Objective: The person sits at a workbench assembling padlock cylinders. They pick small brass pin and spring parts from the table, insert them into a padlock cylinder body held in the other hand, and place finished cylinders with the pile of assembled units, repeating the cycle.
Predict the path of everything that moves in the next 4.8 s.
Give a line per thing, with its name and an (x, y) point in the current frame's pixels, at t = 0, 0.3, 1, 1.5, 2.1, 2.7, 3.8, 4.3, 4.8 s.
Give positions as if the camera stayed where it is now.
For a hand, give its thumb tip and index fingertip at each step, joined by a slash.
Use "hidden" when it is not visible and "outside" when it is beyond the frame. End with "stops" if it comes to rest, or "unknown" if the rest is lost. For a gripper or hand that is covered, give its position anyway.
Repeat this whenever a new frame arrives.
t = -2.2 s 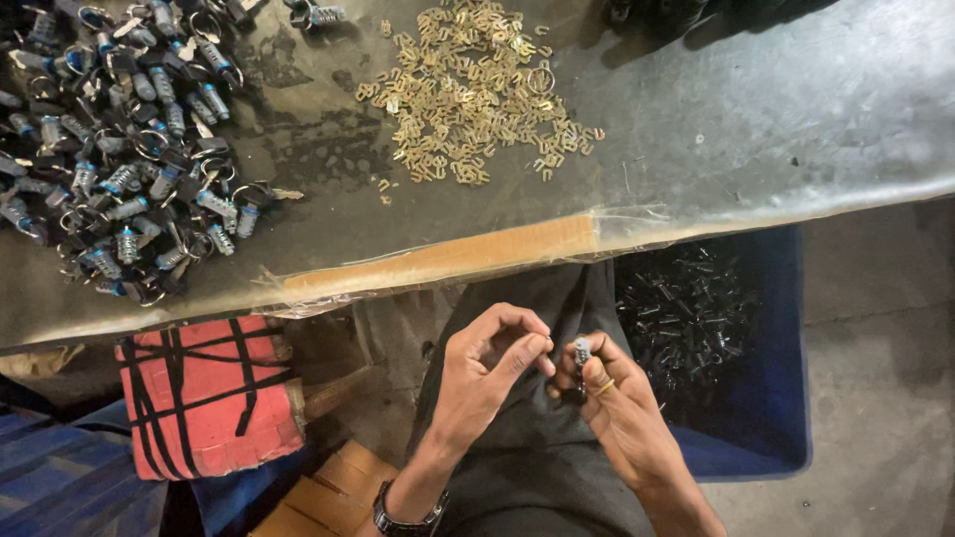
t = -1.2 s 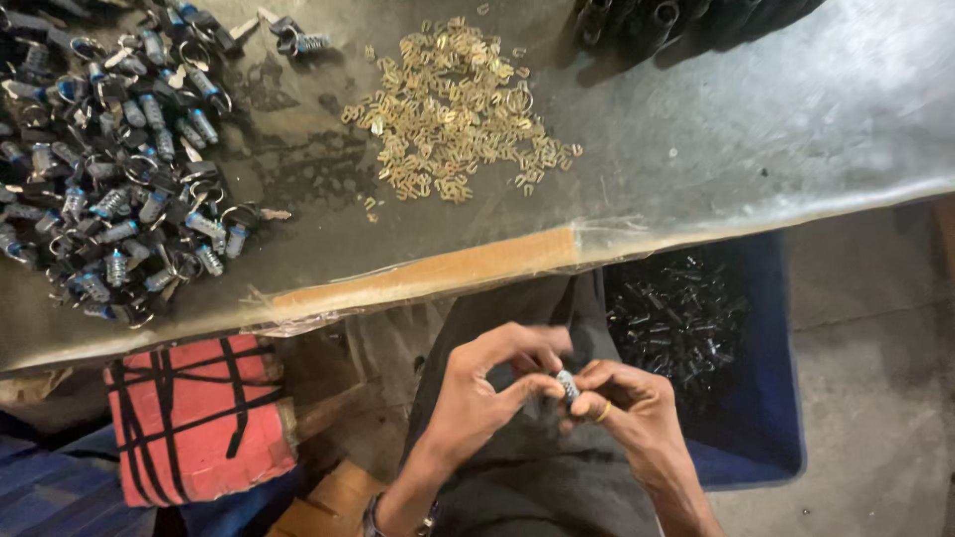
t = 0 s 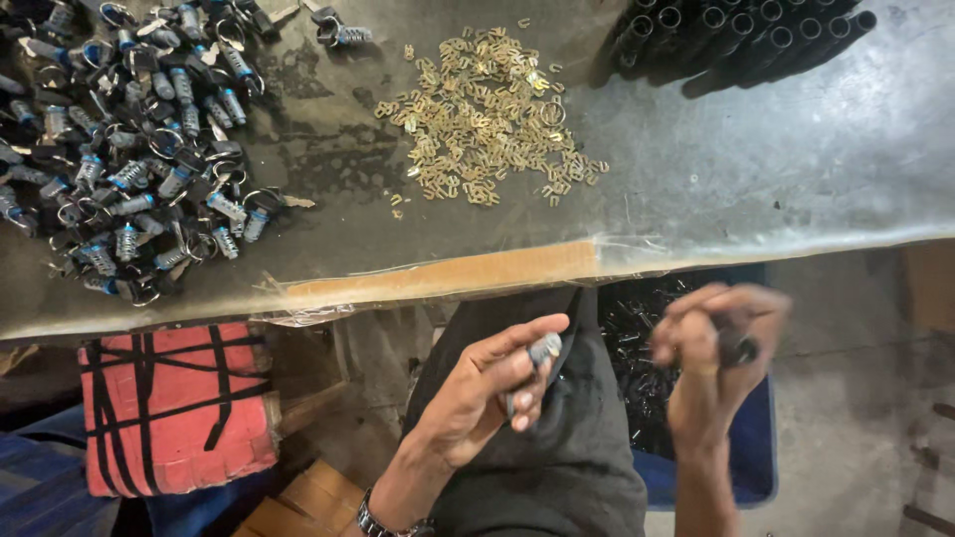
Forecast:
silver lock cylinder with key: (543, 351) (547, 369) (577, 400) (590, 421) hidden hidden hidden hidden hidden
black tubular lock housing: (734, 346) (644, 386) (619, 403) (627, 423) hidden hidden hidden hidden hidden
silver lock cylinder with key: hidden hidden hidden hidden hidden hidden hidden (548, 384) (576, 388)
left hand: (522, 363)/(554, 331) (515, 369)/(519, 412) (557, 401)/(551, 443) (558, 435)/(544, 434) (312, 205)/(302, 162) (333, 147)/(266, 72) (399, 257)/(406, 235) (564, 263)/(556, 195) (513, 323)/(510, 314)
right hand: (696, 316)/(721, 308) (638, 406)/(637, 364) (652, 395)/(640, 381) (636, 404)/(637, 405) (722, 362)/(756, 342) (648, 351)/(645, 326) (555, 354)/(502, 350) (560, 360)/(554, 337) (572, 403)/(562, 350)

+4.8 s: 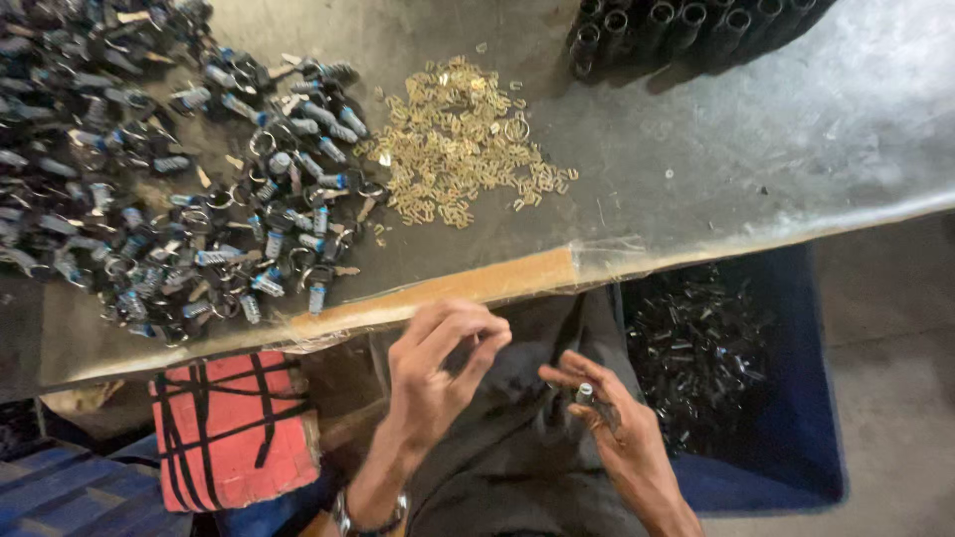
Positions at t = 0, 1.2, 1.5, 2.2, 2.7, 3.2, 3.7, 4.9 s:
silver lock cylinder with key: (586, 394) (599, 385) (588, 394) (587, 393) (585, 394) (558, 420) (479, 381) (570, 405)
left hand: (500, 336)/(494, 327) (545, 375)/(546, 365) (543, 386)/(543, 380) (569, 407)/(564, 387) (572, 405)/(568, 388) (558, 434)/(560, 406) (476, 382)/(477, 376) (540, 416)/(569, 453)
right hand: (583, 410)/(570, 356) (592, 401)/(604, 385) (592, 403)/(582, 396) (598, 408)/(604, 400) (587, 414)/(604, 406) (579, 457)/(602, 379) (578, 52)/(618, 21) (658, 396)/(657, 384)

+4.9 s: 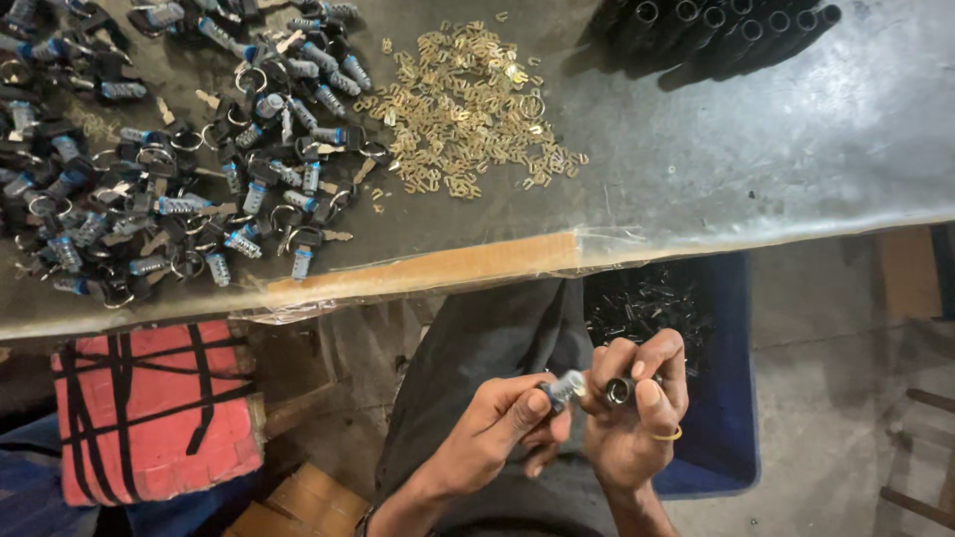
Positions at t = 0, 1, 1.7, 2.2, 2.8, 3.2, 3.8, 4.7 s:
black tubular lock housing: (619, 391) (662, 392) hidden hidden hidden hidden hidden hidden
silver lock cylinder with key: hidden hidden (542, 378) (554, 384) (558, 368) (556, 373) (560, 416) (473, 376)
left hand: (538, 398)/(558, 436) (501, 358)/(493, 331) (526, 400)/(529, 377) (447, 295)/(400, 229) (519, 371)/(520, 355) (529, 376)/(536, 368) (548, 424)/(545, 413) (461, 390)/(477, 371)
right hand: (652, 380)/(645, 370) (681, 357)/(666, 372) (558, 331)/(515, 345) (541, 391)/(529, 383) (568, 380)/(549, 371) (569, 381)/(547, 380) (568, 425)/(557, 424) (529, 403)/(530, 363)

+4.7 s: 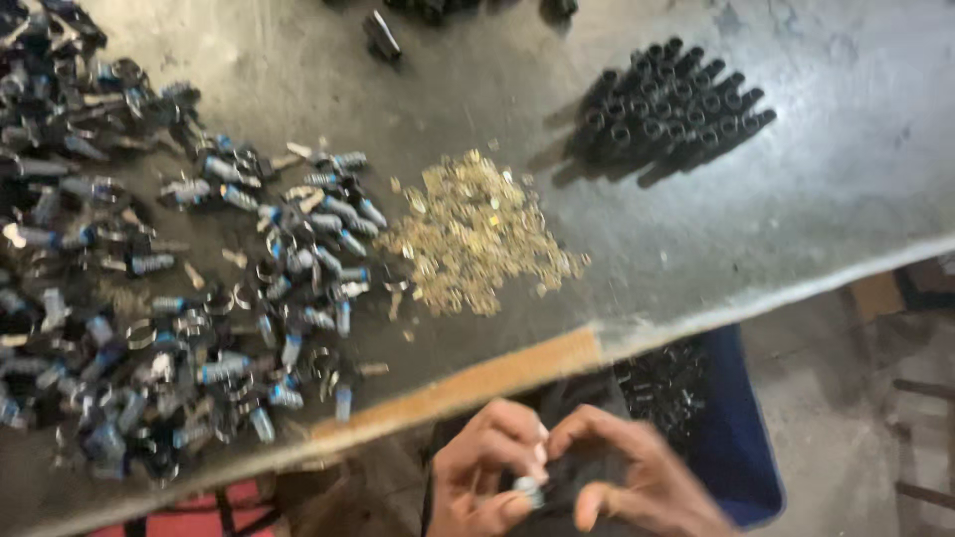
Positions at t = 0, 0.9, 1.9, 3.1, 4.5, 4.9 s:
silver lock cylinder with key: (527, 489) (529, 404) (611, 452) hidden hidden hidden
black tubular lock housing: hidden (668, 356) (638, 451) hidden hidden hidden
silver lock cylinder with key: (343, 401) (343, 401) (343, 401) (352, 392) (599, 411) (587, 411)
left hand: (520, 509)/(528, 480) (510, 409)/(544, 395) (605, 466)/(580, 483) (351, 405)/(333, 401) (509, 412)/(502, 402) (548, 420)/(544, 402)
right hand: (582, 504)/(575, 461) (686, 373)/(669, 337) (663, 425)/(647, 427) (611, 430)/(615, 412) (597, 429)/(585, 420) (593, 421)/(565, 419)

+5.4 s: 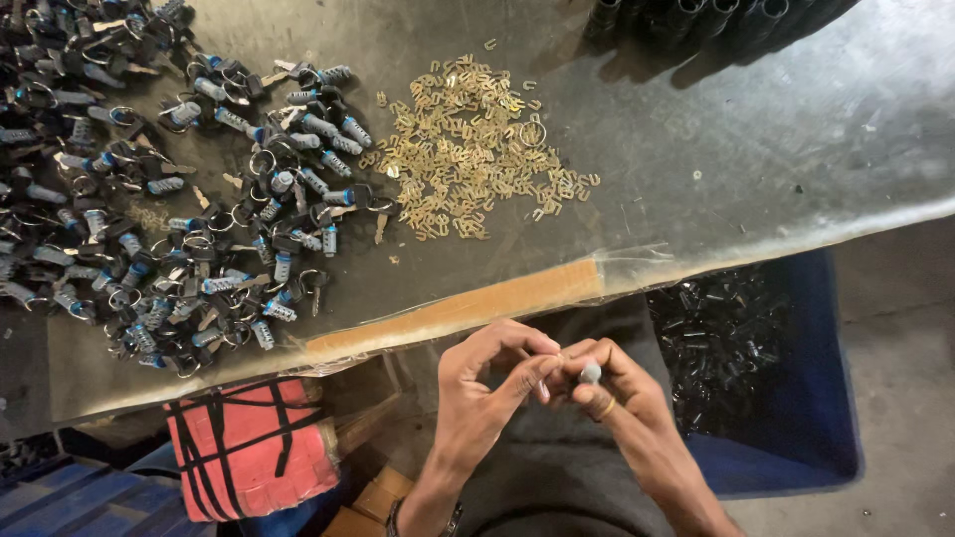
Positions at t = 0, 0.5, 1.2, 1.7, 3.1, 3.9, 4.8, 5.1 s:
silver lock cylinder with key: (589, 373) (597, 370) (594, 370) (509, 376) (574, 383) (613, 387) hidden hidden
silver lock cylinder with key: (339, 197) (339, 197) (339, 197) (339, 197) (339, 197) (339, 197) (366, 226) (508, 345)
left hand: (550, 357)/(549, 347) (583, 377)/(578, 365) (577, 375)/(576, 354) (504, 381)/(521, 371) (558, 395)/(567, 428) (611, 408)/(600, 388) (371, 238)/(365, 226) (505, 377)/(517, 366)
right hand: (582, 391)/(576, 383) (608, 389)/(577, 377) (596, 386)/(579, 373) (710, 223)/(694, 215) (644, 367)/(626, 355) (623, 352)/(626, 376) (549, 362)/(546, 345) (557, 350)/(510, 337)

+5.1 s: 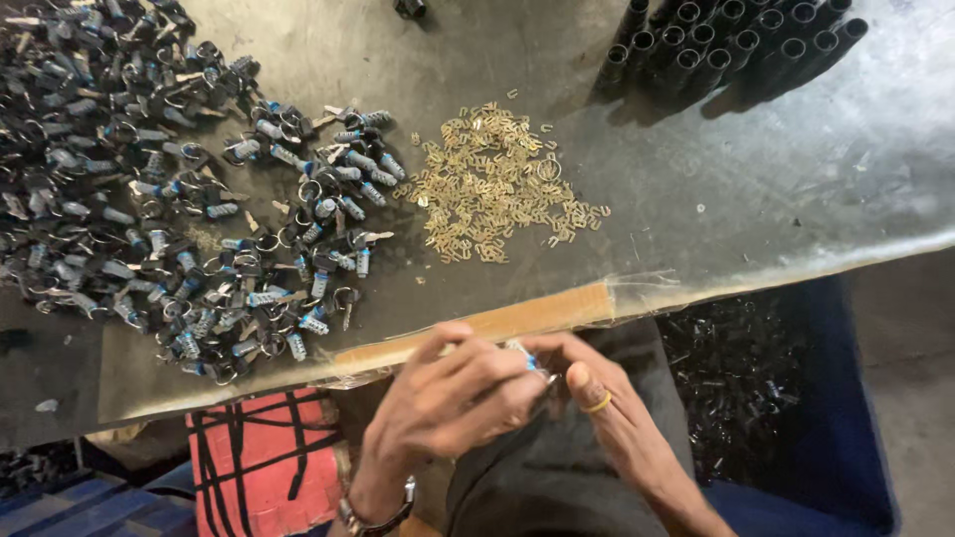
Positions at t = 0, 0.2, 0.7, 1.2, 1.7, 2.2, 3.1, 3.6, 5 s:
silver lock cylinder with key: (524, 358) (554, 350) (642, 352) (616, 356) (595, 378) (599, 377) (598, 372) (601, 392) (552, 355)
black tubular lock housing: (840, 40) (840, 40) (840, 40) (840, 40) (840, 40) (840, 40) (840, 40) (840, 40) (862, 61)
left hand: (520, 392)/(532, 378) (553, 402)/(564, 383) (581, 319)/(550, 250) (537, 357)/(531, 349) (563, 380)/(557, 367) (582, 379)/(573, 361) (585, 376)/(576, 358) (588, 391)/(588, 376) (543, 358)/(560, 353)
right hand: (569, 366)/(525, 356) (574, 369)/(543, 362) (629, 369)/(624, 349) (620, 378)/(606, 363) (601, 405)/(594, 394) (605, 403)/(598, 395) (607, 397)/(601, 389) (603, 412)/(606, 402) (820, 52)/(856, 14)

